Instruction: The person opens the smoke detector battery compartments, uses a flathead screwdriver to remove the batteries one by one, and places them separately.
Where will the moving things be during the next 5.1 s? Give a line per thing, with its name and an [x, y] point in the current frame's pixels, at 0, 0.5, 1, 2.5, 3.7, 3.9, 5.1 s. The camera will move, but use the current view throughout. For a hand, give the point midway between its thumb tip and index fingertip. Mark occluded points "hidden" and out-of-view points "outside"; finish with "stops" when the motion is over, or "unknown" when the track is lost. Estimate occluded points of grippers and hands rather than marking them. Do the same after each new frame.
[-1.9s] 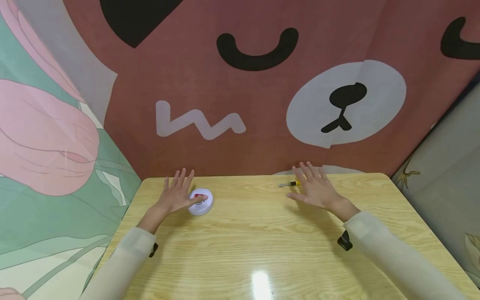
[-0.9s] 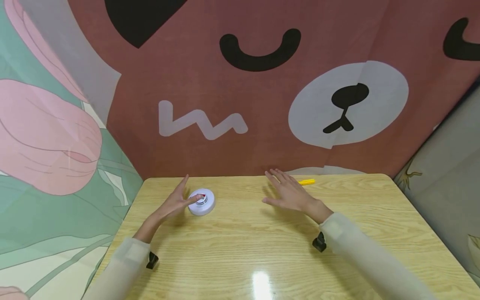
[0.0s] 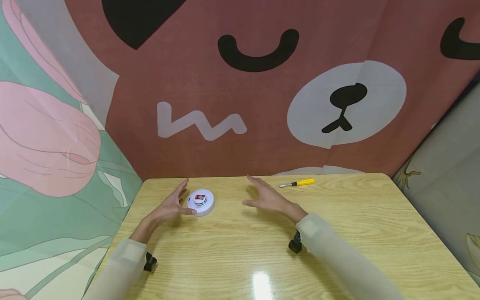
white round smoke detector: [200, 202] [200, 202] [200, 202] [200, 202] [213, 206] [217, 206] [252, 211]
left hand: [194, 195] [195, 197] [196, 199] [200, 202] [213, 206] [217, 206] [251, 210]
right hand: [246, 188] [234, 192] [223, 196] [206, 202] [221, 206] [225, 207] [259, 212]

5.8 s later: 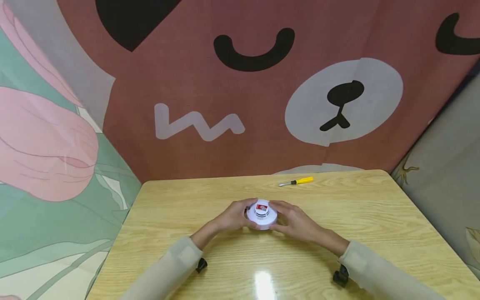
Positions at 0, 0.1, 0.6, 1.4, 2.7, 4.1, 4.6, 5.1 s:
left hand: [261, 213] [263, 213] [264, 213] [266, 210] [263, 203] stops
right hand: [270, 215] [271, 215] [271, 220] [275, 211] [273, 202] [274, 207] stops

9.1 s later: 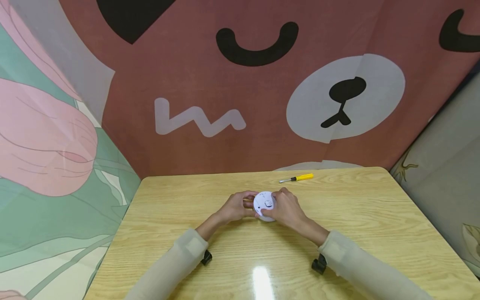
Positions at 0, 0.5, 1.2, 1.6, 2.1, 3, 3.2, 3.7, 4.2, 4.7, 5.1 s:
white plastic cover plate: [267, 203] [268, 203] [272, 201] [283, 203] [300, 202] [327, 201] [332, 202] [347, 204] [355, 204] stops
right hand: [268, 207] [268, 204] [275, 204] [284, 206] [302, 205] [329, 204] [334, 205] [350, 206] [358, 208] [359, 207] [351, 197]

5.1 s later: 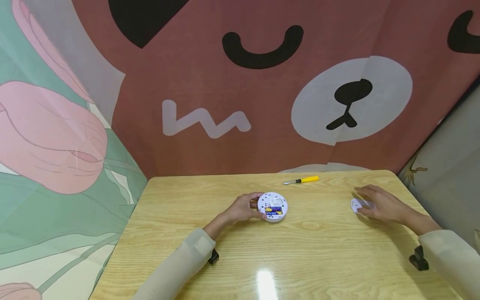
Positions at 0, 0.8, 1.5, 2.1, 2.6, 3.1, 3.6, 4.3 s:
white plastic cover plate: [361, 206] hidden hidden [372, 209] stops
right hand: [357, 200] [337, 193] [319, 188] [313, 188] [308, 187] [305, 185] [302, 185] [299, 184]

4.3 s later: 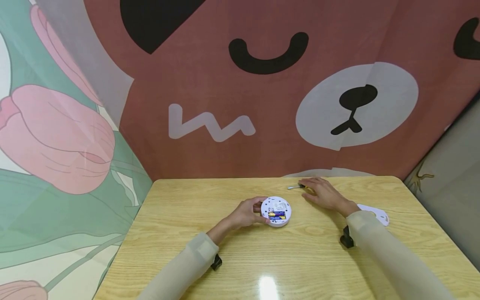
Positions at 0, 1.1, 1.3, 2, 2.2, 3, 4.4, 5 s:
yellow-handled flathead screwdriver: [305, 187] [303, 190] [303, 190] [306, 189] [306, 188] [306, 195] [295, 209] [291, 210]
right hand: [303, 188] [305, 189] [305, 190] [309, 190] [310, 190] [309, 196] [301, 209] [300, 207]

